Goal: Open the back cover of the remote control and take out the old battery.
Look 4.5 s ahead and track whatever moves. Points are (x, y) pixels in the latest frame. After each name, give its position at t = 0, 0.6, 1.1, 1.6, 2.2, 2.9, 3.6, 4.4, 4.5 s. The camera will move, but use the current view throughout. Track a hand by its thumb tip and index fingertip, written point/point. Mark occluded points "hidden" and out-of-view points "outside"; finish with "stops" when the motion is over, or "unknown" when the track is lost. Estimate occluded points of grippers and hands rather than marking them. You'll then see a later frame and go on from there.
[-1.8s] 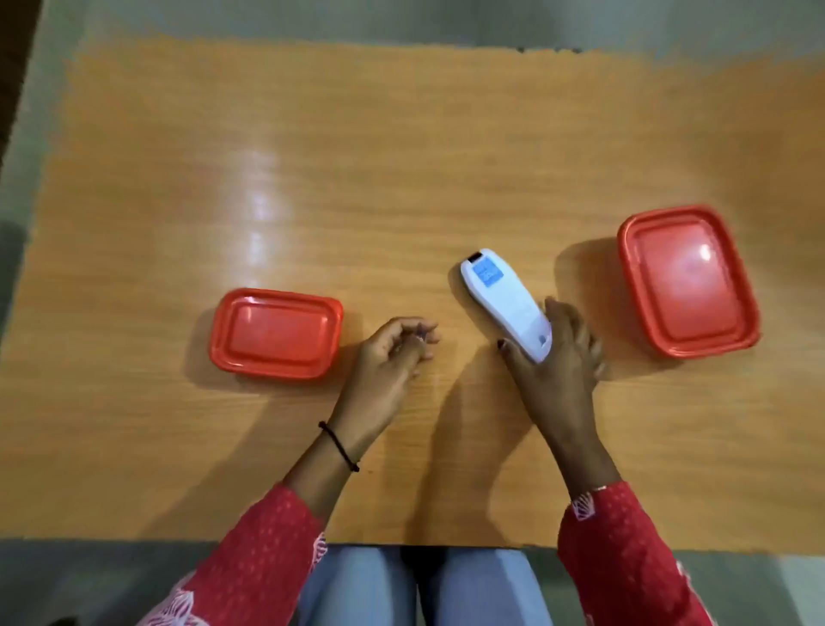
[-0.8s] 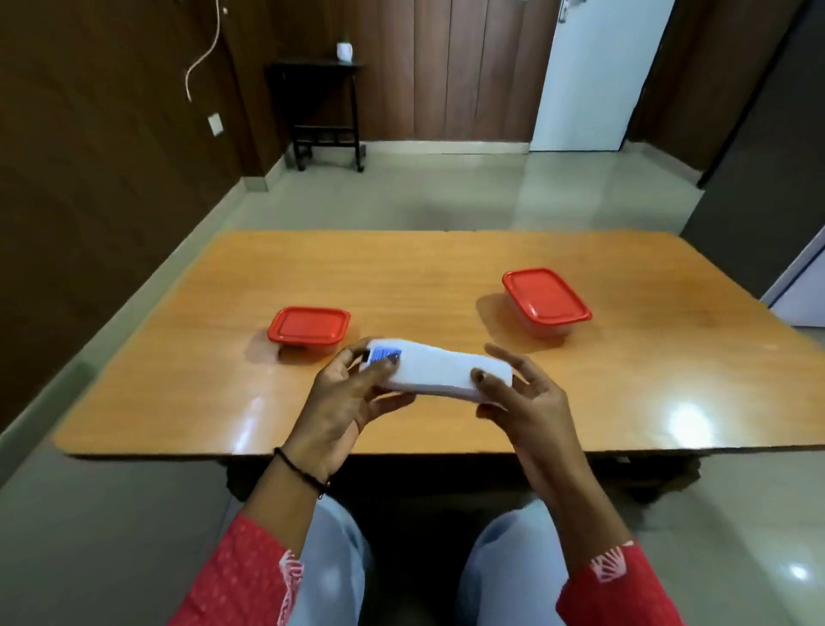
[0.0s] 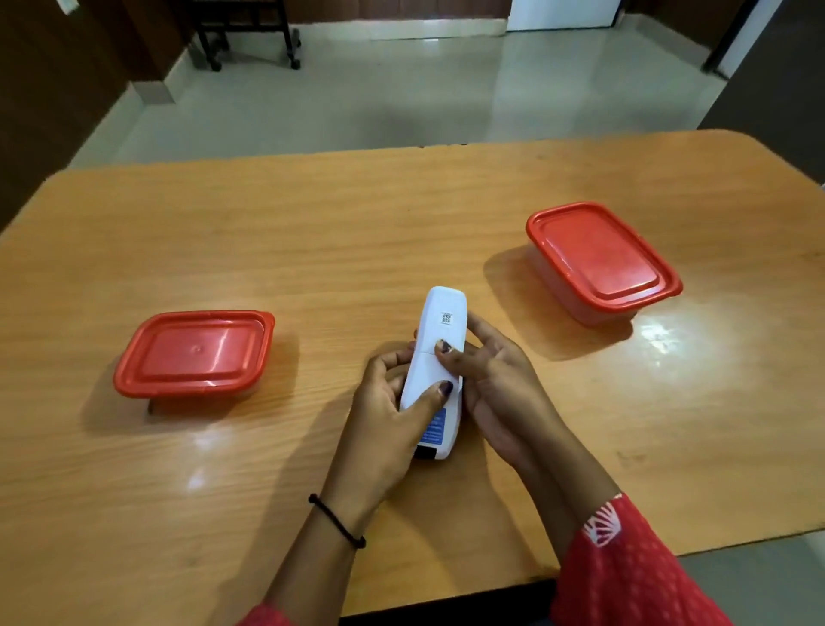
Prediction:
white remote control: (436, 374) (426, 378) (428, 377) (404, 378) (408, 371) (400, 379) stops
white battery cover: (443, 320) (429, 320) (428, 320) (527, 342) (538, 347) stops
red battery: hidden hidden hidden (424, 328) (435, 392) (418, 407) (413, 396) hidden hidden
red battery: hidden hidden hidden (434, 332) (425, 396) (406, 409) stops
left hand: (444, 385)/(423, 351) (444, 394)/(411, 361) (448, 418)/(412, 334) (410, 401)/(400, 349) (378, 382)/(358, 333) (433, 454)/(386, 340) (424, 442)/(393, 339) (436, 453)/(393, 340) (434, 447)/(392, 340)
right hand: (432, 346)/(439, 305) (430, 335)/(446, 298) (421, 333)/(441, 282) (521, 361)/(530, 309) (413, 416)/(435, 386) (435, 388)/(416, 366) (399, 390)/(407, 388) (473, 378)/(475, 359) (466, 369)/(470, 344)

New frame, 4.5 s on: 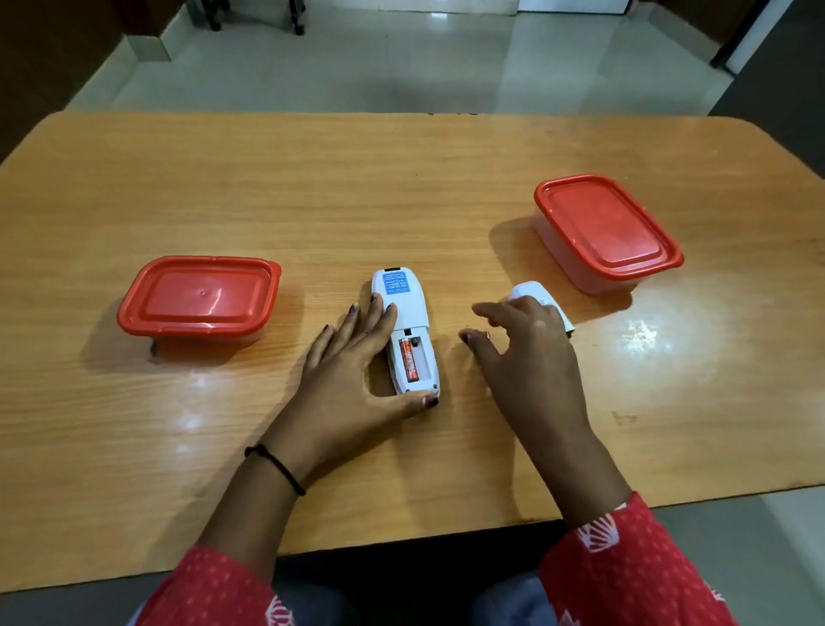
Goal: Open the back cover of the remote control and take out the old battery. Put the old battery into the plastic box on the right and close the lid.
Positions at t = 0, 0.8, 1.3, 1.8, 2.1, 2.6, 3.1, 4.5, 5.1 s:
red battery: (407, 360) (476, 335) (520, 320) (518, 358) stops
large clear plastic box: (598, 256) (598, 256) (598, 256) (598, 256) (598, 256) (574, 294) outside outside (721, 398)
large red lid: (608, 227) (608, 227) (608, 227) (608, 227) (608, 227) (614, 258) outside (794, 364) (814, 354)
left hand: (437, 395)/(399, 292) (432, 398)/(404, 292) (442, 403)/(400, 295) (445, 375)/(408, 291) (457, 331)/(451, 285) (545, 365)/(480, 279) outside/(461, 497) (555, 535)/(642, 503) (650, 389)/(642, 379)
right hand: (470, 325)/(475, 301) (402, 325)/(404, 334) (512, 325)/(513, 305) (561, 313)/(563, 298) (571, 277)/(620, 232) (610, 370)/(662, 311) outside outside (812, 416)/(781, 403)

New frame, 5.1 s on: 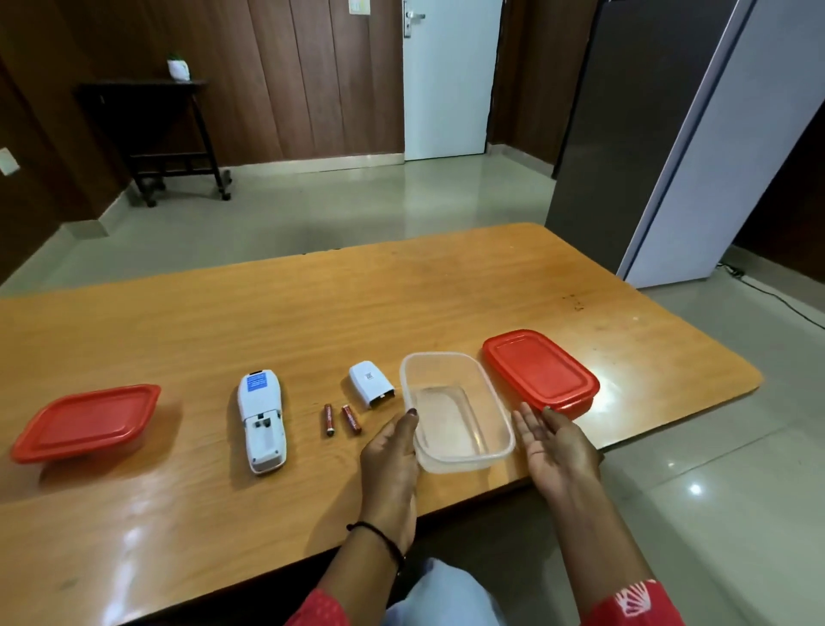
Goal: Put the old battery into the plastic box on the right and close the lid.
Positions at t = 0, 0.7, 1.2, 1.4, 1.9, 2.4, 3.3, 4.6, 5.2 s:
red battery: (329, 419) (329, 419) (329, 394) (402, 393) (411, 407) (421, 423) hidden hidden hidden
red battery: (352, 419) (352, 419) (363, 387) (450, 383) (460, 426) (460, 426) hidden hidden hidden
large clear plastic box: (455, 410) (449, 416) (449, 416) (449, 416) (449, 416) (453, 418) (450, 429) (275, 563) outside
large red lid: (540, 370) (535, 372) (535, 372) (535, 372) (535, 372) (538, 363) (452, 409) (276, 547) outside
left hand: (417, 416)/(423, 412) (327, 409)/(317, 397) (331, 386)/(317, 397) (404, 384)/(389, 398) (435, 396)/(423, 380) (417, 425)/(398, 399) (420, 419)/(422, 405) (150, 467)/(206, 430) (212, 482)/(213, 557)
right hand: (535, 412)/(533, 409) (362, 410)/(362, 404) (365, 387)/(372, 397) (452, 385)/(465, 392) (478, 389)/(480, 391) (533, 391)/(540, 385) (524, 414)/(501, 411) (393, 495)/(354, 545) (424, 505)/(406, 591)

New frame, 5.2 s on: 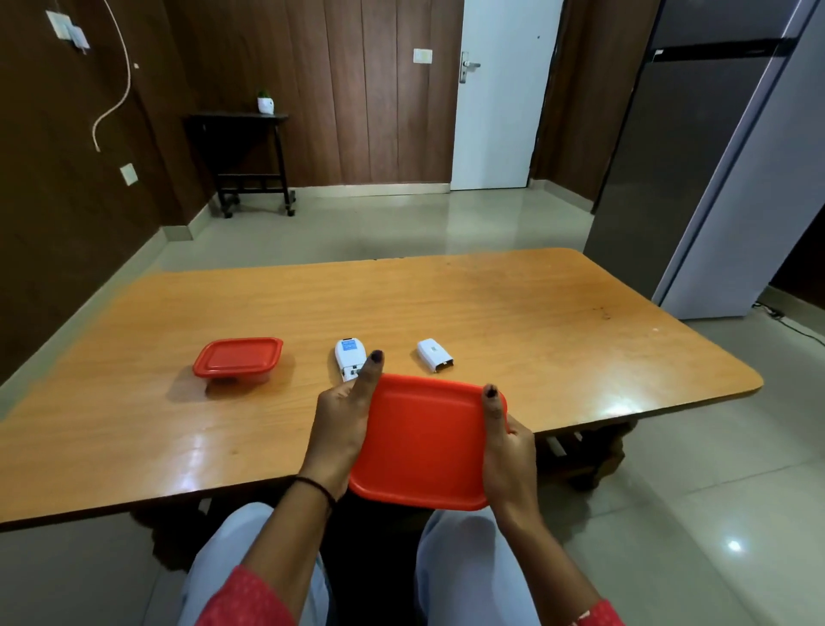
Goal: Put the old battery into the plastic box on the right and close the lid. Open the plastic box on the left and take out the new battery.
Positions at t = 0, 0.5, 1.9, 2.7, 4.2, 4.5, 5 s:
large clear plastic box: (425, 449) (499, 374) (540, 253) stops
large red lid: (425, 441) (496, 363) (540, 242) stops
small clear plastic box: (241, 372) (241, 372) (241, 372) (241, 372) (252, 396) (253, 411) (240, 408)
small red lid: (239, 356) (239, 356) (239, 356) (239, 356) (251, 387) (248, 394) (224, 350)
left hand: (384, 350)/(368, 405) (444, 295)/(451, 338) (518, 242)/(521, 240) (226, 373)/(222, 361) (215, 370)/(268, 372) (240, 389)/(278, 381) (197, 384)/(251, 387)
right hand: (492, 390)/(477, 441) (547, 362)/(541, 360) (557, 249)/(555, 242) (293, 369)/(295, 348) (287, 403)/(271, 379) (278, 401)/(262, 390) (259, 340)/(245, 343)

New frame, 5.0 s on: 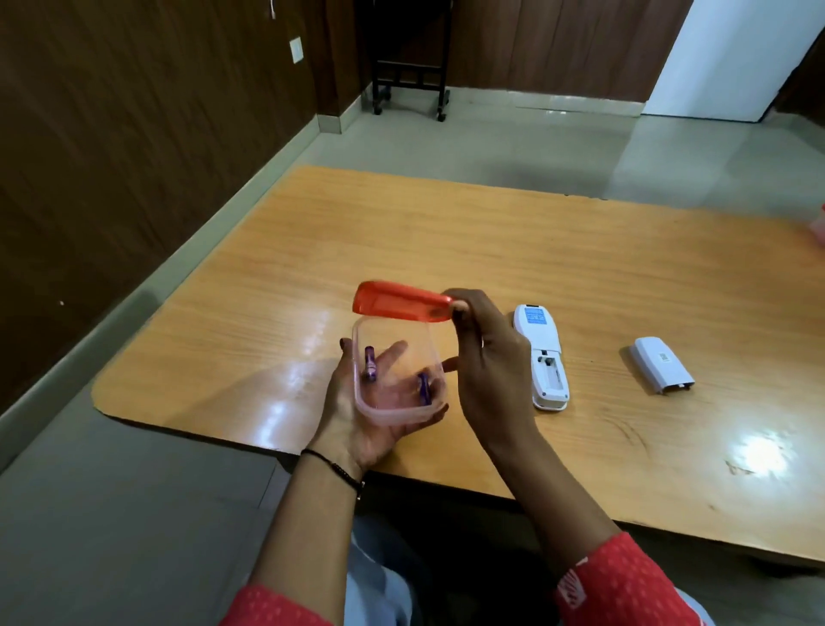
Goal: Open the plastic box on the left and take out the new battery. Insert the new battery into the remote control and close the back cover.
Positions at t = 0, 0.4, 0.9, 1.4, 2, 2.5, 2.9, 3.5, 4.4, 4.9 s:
small clear plastic box: (398, 370) (362, 365) (338, 365) stops
blue battery: (370, 363) (364, 366) (351, 360) (374, 338) (588, 351) (550, 375) (547, 376) stops
blue battery: (424, 387) (377, 388) (370, 381) (370, 381) (370, 381) (370, 381) (370, 381) (370, 381) (507, 329) (576, 359)
left hand: (357, 329)/(412, 345) (325, 309)/(371, 329) (309, 355)/(322, 335) (307, 341)/(302, 304) (569, 401)/(536, 321) (559, 398)/(539, 328) (544, 395)/(537, 329) (315, 339)/(296, 308) (395, 321)/(389, 288) (559, 398)/(540, 333)
right hand: (460, 303)/(436, 300) (452, 304)/(440, 310) (361, 337)/(360, 303) (355, 346)/(360, 326) (606, 335)/(586, 349) (544, 350)/(538, 353) (547, 352)/(535, 372) (418, 372)/(410, 348) (514, 331)/(508, 309) (584, 346)/(581, 334)

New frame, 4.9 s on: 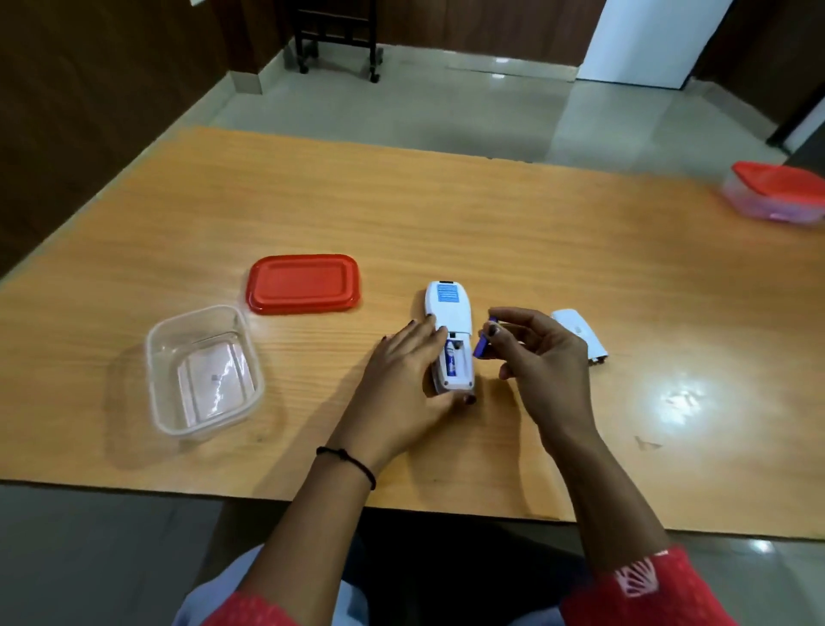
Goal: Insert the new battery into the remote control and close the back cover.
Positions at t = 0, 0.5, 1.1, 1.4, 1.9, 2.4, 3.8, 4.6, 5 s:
white remote control: (451, 337) (452, 336) (451, 336) (456, 336) (464, 328) (464, 328) (434, 329) (460, 314) (464, 309)
white battery cover: (581, 334) (581, 334) (581, 334) (581, 334) (574, 324) (445, 348) (440, 361) (452, 351) (458, 347)
blue battery: (483, 342) (460, 355) (460, 357) (460, 356) (462, 359) hidden hidden hidden hidden
left hand: (468, 387)/(448, 314) (479, 390)/(452, 318) (465, 387)/(448, 318) (469, 392)/(447, 318) (433, 337)/(418, 291) (418, 312)/(437, 309) (411, 309)/(449, 313) (446, 311)/(469, 300) (449, 306)/(467, 299)
right hand: (491, 328)/(488, 314) (461, 364)/(455, 361) (455, 371)/(467, 362) (460, 372)/(465, 351) (559, 330)/(594, 299) (431, 369)/(450, 319) (446, 398)/(435, 328) (458, 362)/(464, 315) (461, 352)/(464, 324)

